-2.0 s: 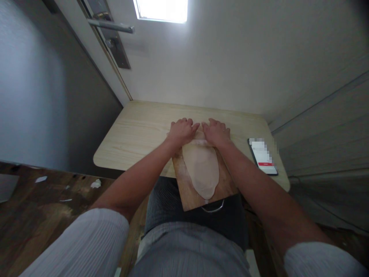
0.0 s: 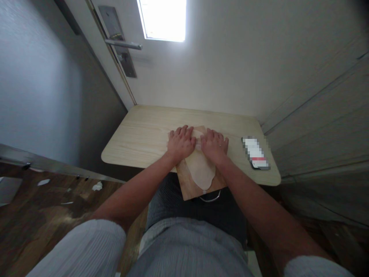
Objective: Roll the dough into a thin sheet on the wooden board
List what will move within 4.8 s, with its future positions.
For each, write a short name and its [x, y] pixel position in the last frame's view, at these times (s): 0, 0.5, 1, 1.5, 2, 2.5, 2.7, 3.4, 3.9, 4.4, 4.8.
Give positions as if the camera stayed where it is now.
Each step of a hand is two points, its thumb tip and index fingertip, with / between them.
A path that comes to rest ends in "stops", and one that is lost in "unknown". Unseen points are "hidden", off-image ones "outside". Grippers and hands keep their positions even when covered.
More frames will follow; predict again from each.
wooden rolling pin: [198, 144] [198, 157] [195, 166] [197, 156] [195, 156] [201, 157] [200, 157] [198, 150] [197, 147] [197, 145] [196, 143]
left hand: [194, 138]/[193, 128] [194, 157]/[193, 144] [191, 174]/[191, 160] [193, 155]/[193, 144] [181, 158]/[179, 151] [193, 162]/[189, 157] [196, 159]/[191, 151] [192, 141]/[189, 133] [190, 135]/[188, 130] [188, 131]/[186, 130] [188, 127]/[185, 130]
right hand: [204, 136]/[208, 130] [203, 157]/[210, 146] [203, 178]/[209, 163] [202, 155]/[206, 145] [208, 161]/[209, 156] [220, 151]/[218, 147] [212, 145]/[214, 140] [206, 134]/[208, 129] [204, 129]/[207, 126] [204, 124]/[207, 123] [203, 120]/[207, 120]

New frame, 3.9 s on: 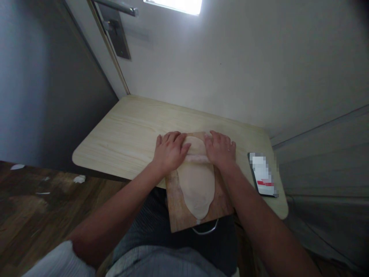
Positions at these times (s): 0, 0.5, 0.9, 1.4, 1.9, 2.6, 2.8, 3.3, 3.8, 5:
wooden rolling pin: [195, 158] [195, 155] [195, 153] [196, 157] [192, 172] [189, 179] [187, 179] [194, 181] [199, 178] [202, 157]
flat oval sheet of dough: [196, 177] [196, 177] [196, 177] [193, 179] [192, 180] [190, 176] [190, 175] [193, 174] [192, 175] [191, 168]
wooden cutting board with metal handle: [197, 181] [197, 181] [197, 180] [192, 180] [189, 180] [187, 178] [186, 178] [187, 179] [189, 178] [188, 169]
left hand: [189, 144]/[187, 136] [187, 138]/[185, 135] [188, 133]/[184, 135] [192, 138]/[191, 133] [184, 168]/[185, 155] [174, 177]/[178, 166] [171, 178]/[176, 166] [186, 181]/[184, 169] [192, 165]/[193, 154] [199, 139]/[198, 128]
right hand: [207, 137]/[211, 133] [207, 131]/[211, 130] [206, 126]/[211, 126] [211, 137]/[216, 133] [202, 170]/[209, 157] [202, 198]/[203, 185] [204, 195]/[204, 186] [212, 188]/[212, 182] [216, 177]/[221, 165] [218, 146]/[223, 137]

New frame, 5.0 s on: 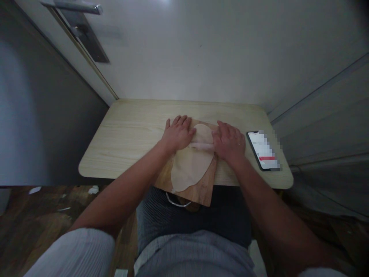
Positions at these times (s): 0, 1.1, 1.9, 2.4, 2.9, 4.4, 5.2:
wooden rolling pin: [201, 146] [205, 158] [201, 147] [199, 145] [200, 146] [200, 142] [199, 138]
flat oval sheet of dough: [193, 158] [195, 166] stops
left hand: [194, 128]/[192, 119] [202, 149]/[192, 133] [198, 129]/[191, 122] [197, 124]/[191, 121] [198, 127]/[191, 126] [200, 131]/[191, 127] [197, 121]/[189, 124]
right hand: [215, 132]/[219, 122] [218, 149]/[221, 139] [213, 130]/[216, 122] [209, 126]/[214, 121] [213, 129]/[216, 123] [208, 124]/[212, 127] [206, 117]/[212, 124]

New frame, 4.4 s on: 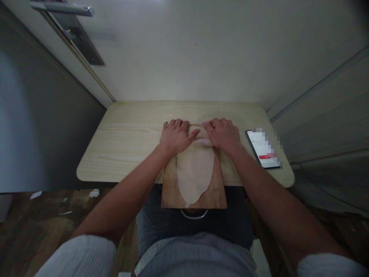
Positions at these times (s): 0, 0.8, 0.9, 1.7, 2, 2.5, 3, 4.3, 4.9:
wooden rolling pin: [198, 142] [198, 138] [197, 138] [198, 139] [199, 141] [200, 144] [200, 157] [197, 161] [208, 177]
left hand: [198, 131]/[188, 127] [195, 121]/[187, 125] [194, 121]/[187, 124] [195, 124]/[190, 121] [196, 128]/[192, 122] [196, 140]/[191, 127] [197, 154]/[190, 137] [192, 175]/[190, 156] [196, 175]/[195, 162]
right hand: [205, 124]/[210, 126] [203, 117]/[210, 124] [203, 116]/[210, 123] [206, 119]/[212, 120] [207, 122]/[212, 121] [209, 135]/[215, 126] [209, 148]/[214, 137] [208, 168]/[214, 153] [222, 191]/[225, 185]

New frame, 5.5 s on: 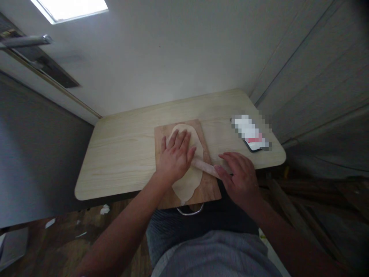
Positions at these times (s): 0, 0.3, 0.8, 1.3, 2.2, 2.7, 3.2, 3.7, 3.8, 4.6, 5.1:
wooden rolling pin: [201, 165] [203, 161] [209, 154] [211, 150] [211, 152] [210, 158] [207, 166] [198, 173] [197, 172] [191, 165] [192, 158]
left hand: [194, 149]/[192, 134] [198, 140]/[198, 127] [208, 129]/[206, 121] [210, 122]/[207, 119] [208, 126]/[206, 119] [202, 139]/[203, 127] [198, 158]/[195, 143] [192, 181]/[190, 164] [189, 180]/[188, 167] [181, 154]/[181, 143] [184, 146]/[183, 133]
right hand: [218, 167]/[220, 157] [218, 165]/[221, 156] [218, 163]/[223, 154] [220, 160]/[224, 153] [218, 161]/[222, 152] [215, 170]/[219, 158] [214, 178]/[218, 164] [215, 181]/[215, 173] [213, 180]/[212, 173] [199, 156]/[200, 141] [198, 145]/[200, 134]

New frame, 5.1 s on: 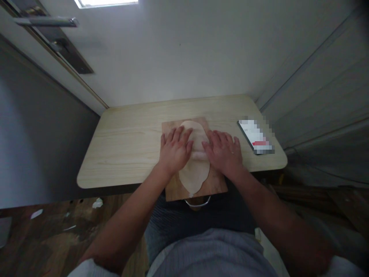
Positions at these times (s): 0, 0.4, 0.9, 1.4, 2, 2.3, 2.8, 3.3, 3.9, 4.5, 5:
wooden rolling pin: [198, 155] [198, 149] [197, 143] [199, 145] [200, 151] [198, 151] [199, 148] [193, 149] [192, 146] [189, 141] [186, 138]
left hand: [192, 143]/[192, 130] [192, 135]/[191, 124] [190, 126]/[189, 118] [194, 133]/[192, 122] [194, 144]/[190, 133] [172, 132]/[171, 125] [166, 132]/[164, 127] [165, 141]/[163, 135] [182, 144]/[180, 131] [179, 134]/[177, 124] [178, 128]/[178, 120]
right hand: [205, 143]/[208, 132] [205, 132]/[207, 125] [202, 119]/[208, 118] [208, 123]/[209, 125] [210, 145]/[212, 139] [207, 155]/[210, 146] [208, 152]/[209, 145] [204, 152]/[202, 145] [200, 132]/[200, 125] [192, 126]/[193, 119] [188, 120]/[188, 115]

